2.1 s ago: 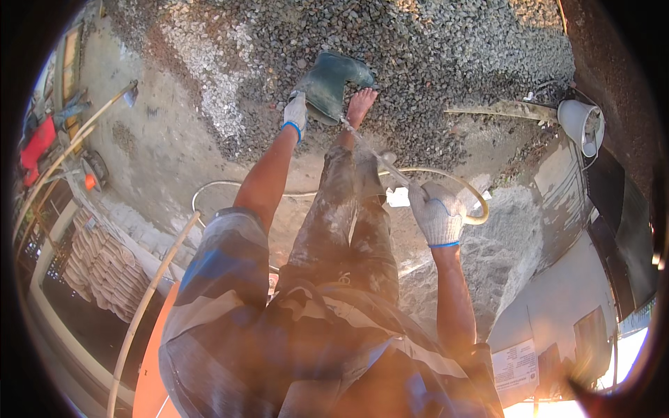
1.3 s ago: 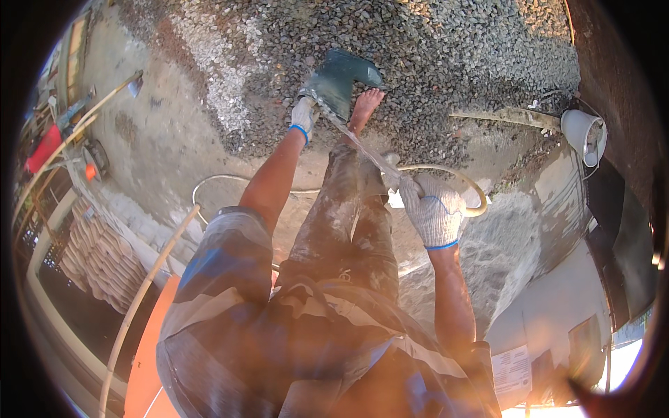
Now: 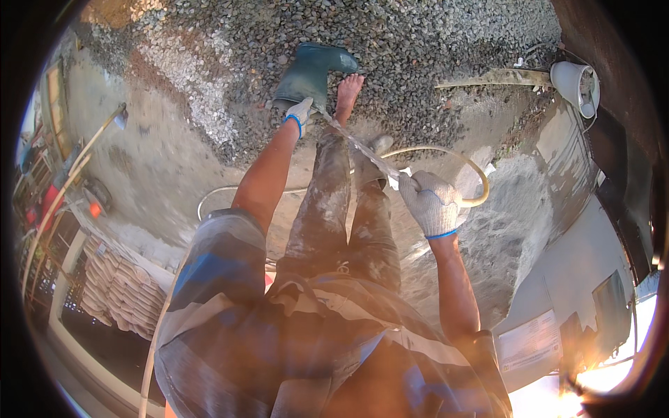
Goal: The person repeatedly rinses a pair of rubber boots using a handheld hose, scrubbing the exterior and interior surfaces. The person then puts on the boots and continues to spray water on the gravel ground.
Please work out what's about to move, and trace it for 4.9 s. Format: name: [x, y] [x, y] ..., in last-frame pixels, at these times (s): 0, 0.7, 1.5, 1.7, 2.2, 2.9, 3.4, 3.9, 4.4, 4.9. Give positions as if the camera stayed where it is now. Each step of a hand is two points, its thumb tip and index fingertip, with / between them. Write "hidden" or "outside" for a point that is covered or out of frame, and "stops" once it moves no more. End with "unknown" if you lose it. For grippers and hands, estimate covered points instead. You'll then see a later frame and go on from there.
dark green rubber boot: [309, 71] [312, 69] [309, 68] [315, 68] [314, 68] [326, 67] [341, 92] [338, 100] [339, 101] [347, 102]
pale yellow water hose: [480, 175] [483, 184] [477, 164] [482, 173] [486, 184] [482, 176] [481, 188] stops
left hand: [313, 96]/[314, 103] [319, 93]/[320, 99] [291, 75]/[305, 77] [286, 72]/[304, 71] [283, 75]/[297, 76] [322, 91]/[312, 94] [351, 122]/[346, 116] [343, 136]/[341, 128] [344, 136]/[341, 131] [354, 134]/[354, 129]
right hand: [404, 178]/[416, 188] [406, 181]/[416, 191] [387, 166]/[399, 175] [405, 162]/[415, 174] [425, 165]/[433, 178] [420, 183]/[427, 194] [435, 188]/[440, 200] [429, 186]/[436, 199] [423, 189]/[430, 201] [418, 185]/[426, 195]

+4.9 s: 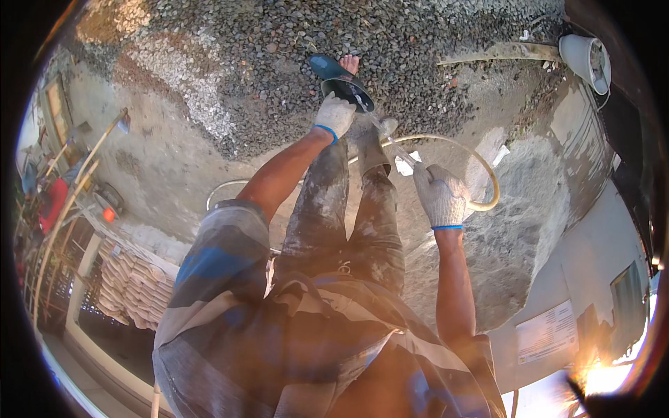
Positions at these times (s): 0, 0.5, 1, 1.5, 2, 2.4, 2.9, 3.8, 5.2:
dark green rubber boot: [341, 84] [342, 83] [334, 101] [328, 77] [340, 96] [345, 99] [343, 78] [257, 8] outside
pale yellow water hose: [490, 175] [475, 151] [453, 117] [462, 121] [475, 156] [464, 195] [401, 159] [415, 86] [484, 170]
left hand: [351, 116]/[351, 112] [344, 114]/[344, 109] [336, 76]/[333, 87] [328, 58]/[320, 69] [327, 70]/[327, 79] [340, 75]/[332, 86] [334, 54]/[318, 66] outside outside
right hand: [419, 167]/[428, 179] [383, 107]/[396, 119] [350, 106]/[369, 117] [369, 95]/[384, 110] [391, 108]/[404, 114] [370, 99]/[359, 113] [362, 85]/[358, 97] outside unknown

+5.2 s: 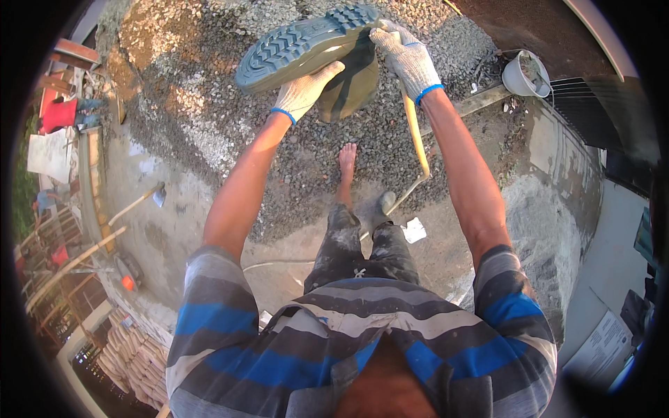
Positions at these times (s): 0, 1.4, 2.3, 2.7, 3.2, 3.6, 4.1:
dark green rubber boot: [332, 61] [324, 154] [284, 180] [293, 185] [316, 198] [343, 162] [341, 170]
pale yellow water hose: [417, 141] [470, 275] [447, 300] [442, 286] [439, 256] [446, 232] [445, 234]
left hand: [342, 70]/[328, 57] [292, 158]/[309, 141] [282, 182]/[295, 168] [291, 187]/[305, 174] [296, 194]/[310, 183] [317, 159]/[332, 154] [324, 165]/[337, 160]
right hand: [373, 36]/[378, 27] [395, 259]/[411, 225] [360, 268]/[373, 259] [347, 256]/[359, 250] [347, 238]/[354, 235] [363, 204]/[372, 203] [353, 209]/[362, 210]

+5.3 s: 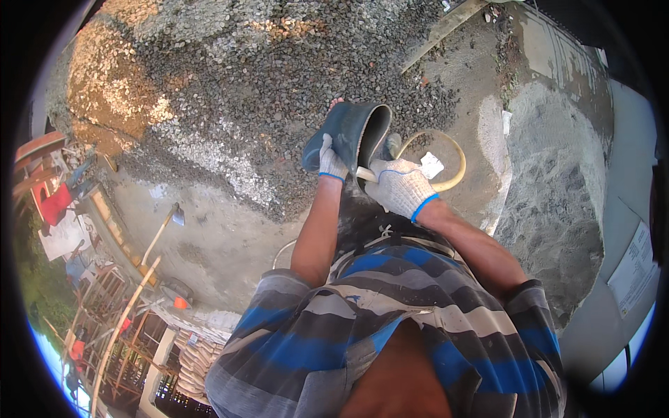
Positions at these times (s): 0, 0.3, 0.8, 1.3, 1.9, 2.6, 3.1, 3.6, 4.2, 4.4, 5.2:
dark green rubber boot: [347, 133] [340, 129] [149, 117] [121, 111] [209, 96] [259, 108] [294, 130] [314, 142] [364, 164] [360, 159] [367, 135]
pale yellow water hose: [456, 179] [472, 183] [467, 167] [475, 175] [477, 181] [484, 197] [471, 207] [469, 212] [461, 230] [460, 226] [468, 221]
left hand: [322, 132]/[339, 124] [302, 122]/[320, 112] [126, 123]/[119, 124] [95, 124]/[86, 139] [140, 134]/[156, 107] [227, 151]/[235, 136] [246, 158]/[257, 144] [277, 160]/[295, 147] [352, 159]/[366, 147] [353, 148]/[363, 137] [341, 124]/[352, 117]
right hand: [371, 184]/[379, 181] [389, 169]/[395, 164] [370, 169]/[378, 162] [389, 170]/[396, 163] [395, 173]/[400, 167] [395, 195]/[395, 183] [370, 196]/[365, 192] [359, 192]/[363, 202] [371, 213]/[376, 215] [368, 207]/[374, 211] [380, 191]/[381, 198]

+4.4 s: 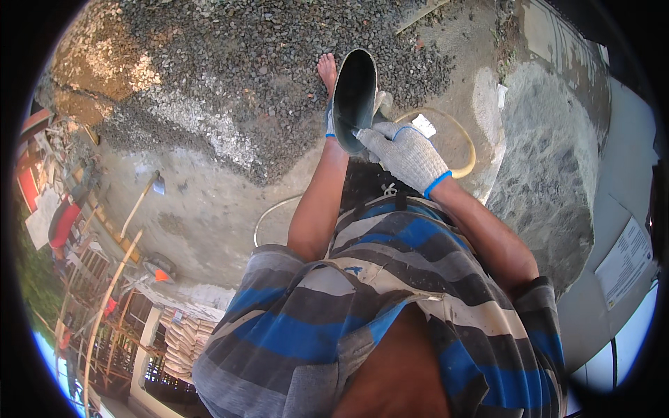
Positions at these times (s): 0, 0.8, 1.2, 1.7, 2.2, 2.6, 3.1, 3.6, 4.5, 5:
dark green rubber boot: [353, 102] [362, 84] [362, 93] [354, 103] [356, 107] [358, 109] [401, 96] [328, 31] hidden [134, 76]
pale yellow water hose: [468, 167] [474, 167] [476, 173] [475, 172] [476, 169] [474, 166] [485, 168] [483, 153] [501, 164] [496, 148]
left hand: [346, 90]/[358, 81] [335, 70]/[347, 65] [347, 85]/[361, 81] [339, 91]/[356, 89] [337, 95]/[354, 96] [341, 95]/[358, 99] [372, 73]/[382, 75] [281, 8]/[284, 5] unknown
right hand: [364, 137]/[369, 146] [377, 122]/[377, 134] [382, 123]/[382, 141] [376, 129]/[378, 148] [378, 131]/[378, 150] [376, 128]/[377, 149] [405, 134]/[404, 155] [401, 115]/[399, 128] [445, 130]/[441, 130] [420, 127]/[419, 128]

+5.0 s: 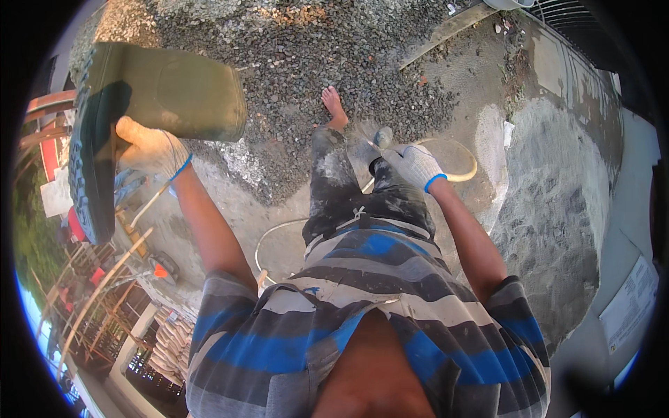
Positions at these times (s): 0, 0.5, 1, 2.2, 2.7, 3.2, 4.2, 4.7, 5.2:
dark green rubber boot: [146, 99] [179, 175] [175, 170] [193, 150] [198, 141] [195, 142] [206, 93] [209, 126] [207, 130]
pale yellow water hose: [467, 176] [465, 169] [462, 163] [472, 174] [471, 177] [472, 172] [473, 184] [294, 221] [293, 220]
left hand: [117, 120]/[121, 129] [150, 192]/[151, 196] [154, 181]/[148, 186] [174, 155]/[162, 158] [179, 148]/[170, 149] [182, 148]/[173, 148] [207, 97]/[199, 91] [222, 130]/[210, 125] [220, 128]/[208, 128]
right hand: [385, 155]/[390, 157] [382, 146]/[390, 150] [374, 145]/[381, 147] [394, 150]/[403, 154] [391, 157]/[398, 161] [390, 154]/[397, 157] [401, 137]/[405, 141] [400, 137]/[406, 139] [409, 131]/[415, 137]

